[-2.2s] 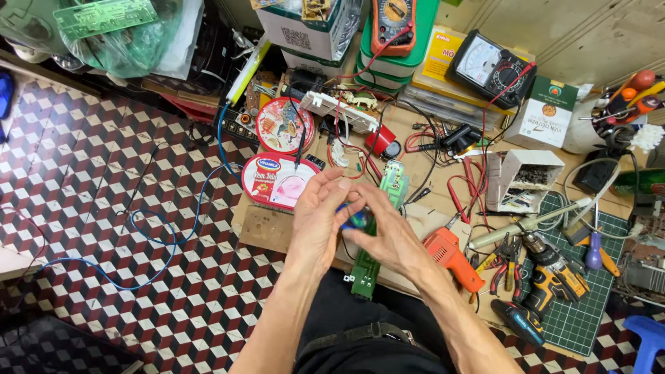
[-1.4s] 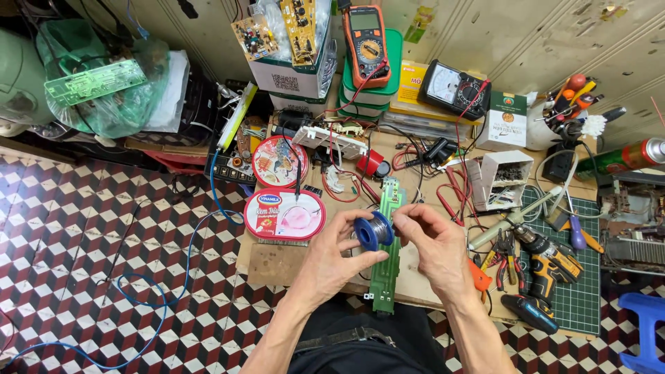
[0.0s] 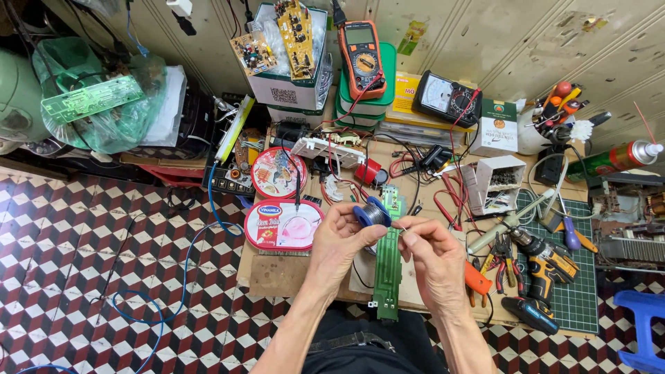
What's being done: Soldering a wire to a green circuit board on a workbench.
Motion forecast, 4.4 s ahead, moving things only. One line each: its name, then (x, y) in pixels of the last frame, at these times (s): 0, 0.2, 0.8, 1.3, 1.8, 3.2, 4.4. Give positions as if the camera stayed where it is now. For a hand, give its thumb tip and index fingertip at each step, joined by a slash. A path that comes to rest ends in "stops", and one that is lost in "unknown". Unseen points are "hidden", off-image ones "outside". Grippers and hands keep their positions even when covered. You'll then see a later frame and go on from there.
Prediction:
blue spool of solder wire: (372, 214) (372, 210) (354, 194) (354, 201) (316, 180) (339, 198) (343, 208)
length of thin silver solder wire: hidden hidden (381, 233) (404, 214) (424, 197) hidden hidden
left hand: (381, 230)/(364, 208) (386, 230)/(363, 201) (328, 190)/(363, 198) (351, 204)/(354, 199) (306, 178)/(314, 173) (360, 219)/(328, 187) (355, 225)/(338, 198)
right hand: (409, 237)/(408, 235) (404, 230)/(404, 220) (410, 268)/(403, 268) (509, 184)/(497, 185) (540, 204)/(536, 205) (498, 232)/(497, 228) (383, 217)/(374, 208)

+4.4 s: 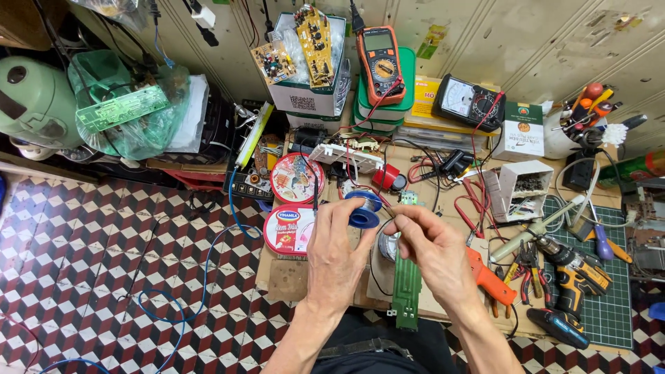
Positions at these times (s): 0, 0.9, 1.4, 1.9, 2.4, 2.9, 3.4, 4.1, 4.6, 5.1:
blue spool of solder wire: (363, 210) (370, 215) (367, 216) (367, 215) (386, 212) (386, 216) (386, 228) (348, 267) (322, 246) (308, 239)
length of thin silver solder wire: hidden hidden hidden hidden hidden hidden (418, 208) (467, 204) (493, 207) (475, 222)
left hand: (375, 228)/(358, 200) (380, 233)/(368, 204) (379, 234)/(365, 204) (375, 236)/(365, 205) (390, 233)/(387, 202) (381, 239)/(385, 211) (384, 248)/(383, 220) (343, 283)/(353, 253) (325, 265)/(330, 235) (304, 251)/(307, 223)
right hand: (402, 220)/(392, 211) (392, 212)/(397, 211) (395, 213)/(400, 212) (387, 219)/(390, 212) (402, 214)/(409, 212) (401, 220)/(395, 212) (448, 180)/(442, 181) (603, 130)/(603, 131) (608, 180)/(605, 183) (531, 180)/(524, 180)

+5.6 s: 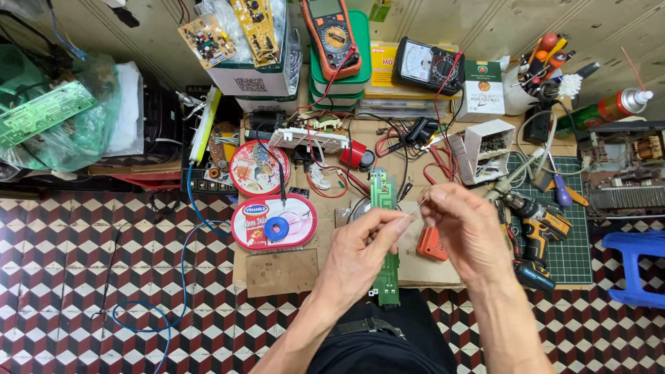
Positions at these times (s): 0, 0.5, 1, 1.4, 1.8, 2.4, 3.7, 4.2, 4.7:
orange soldering gun: (432, 243) (441, 239) (459, 226) (469, 193) (455, 197) stops
length of thin silver solder wire: (418, 207) (362, 206) (363, 197) (371, 192) (371, 200) (376, 197) stops
left hand: (403, 225)/(407, 220) (355, 217)/(353, 212) (363, 205)/(359, 202) (371, 195)/(365, 198) (369, 201)/(367, 205) (373, 197)/(371, 202) stops
right hand: (448, 189)/(438, 190) (456, 265)/(464, 229) (463, 248)/(464, 225) (442, 219)/(443, 220) (430, 222)/(434, 228) (430, 221)/(430, 224) (431, 221)/(428, 219) stops

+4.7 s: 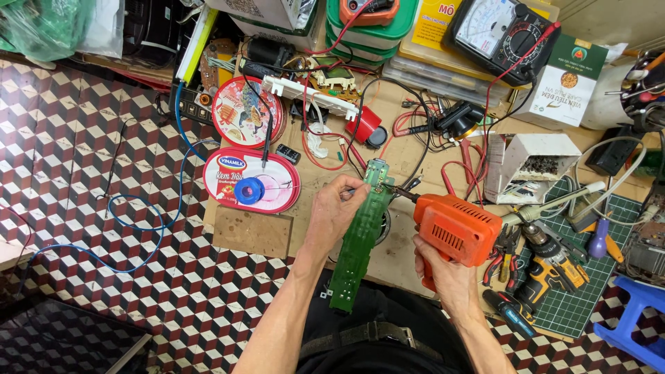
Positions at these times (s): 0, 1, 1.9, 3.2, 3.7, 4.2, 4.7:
orange soldering gun: (456, 229) (454, 229) (454, 230) (594, 212) (605, 215) (603, 204) (631, 226)
length of thin silver solder wire: (372, 186) (373, 186) (373, 185) (364, 165) (372, 180) stops
left hand: (366, 188)/(363, 192) (369, 185)/(365, 185) (370, 185)/(366, 187) (352, 180)/(355, 178) (362, 187)/(360, 181) (363, 186)/(361, 180) (366, 186)/(366, 181)
right hand: (417, 241)/(417, 232) (416, 240)/(415, 236) (416, 241)/(417, 235) (552, 205)/(552, 210) (559, 209)/(557, 212) (556, 200)/(551, 208) (571, 217)/(583, 214)

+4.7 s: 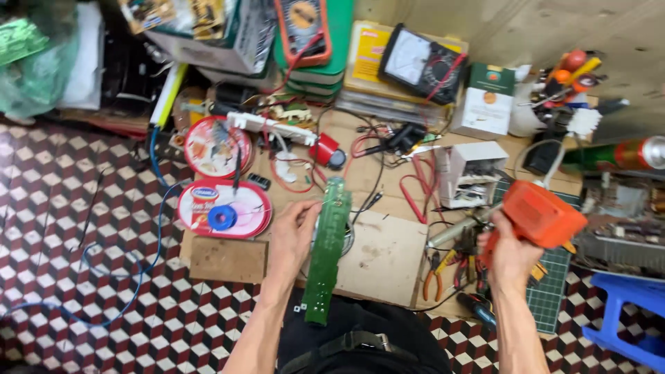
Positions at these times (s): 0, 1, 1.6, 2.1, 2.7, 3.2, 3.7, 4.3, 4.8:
orange soldering gun: (540, 215) (405, 233) stops
right hand: (495, 215)/(505, 211) (374, 249)/(375, 254) stops

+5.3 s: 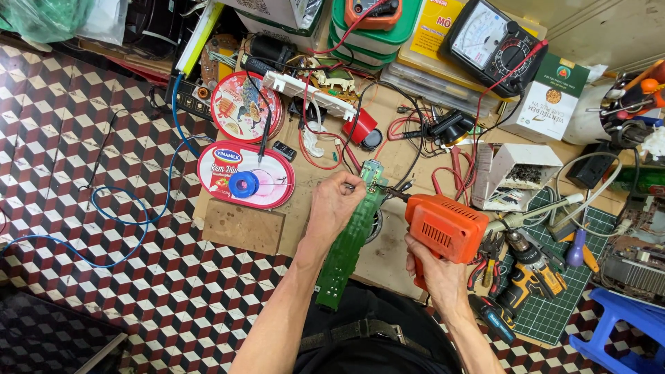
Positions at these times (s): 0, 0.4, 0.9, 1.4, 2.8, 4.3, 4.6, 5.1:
length of thin silver solder wire: (368, 186) (367, 185) (367, 187) (367, 187) (364, 185) (350, 191) stops
left hand: (363, 186)/(361, 188) (363, 186)/(361, 187) (363, 190)/(358, 191) (363, 189)/(358, 189) (359, 184)/(354, 186) (350, 197)/(348, 193) stops

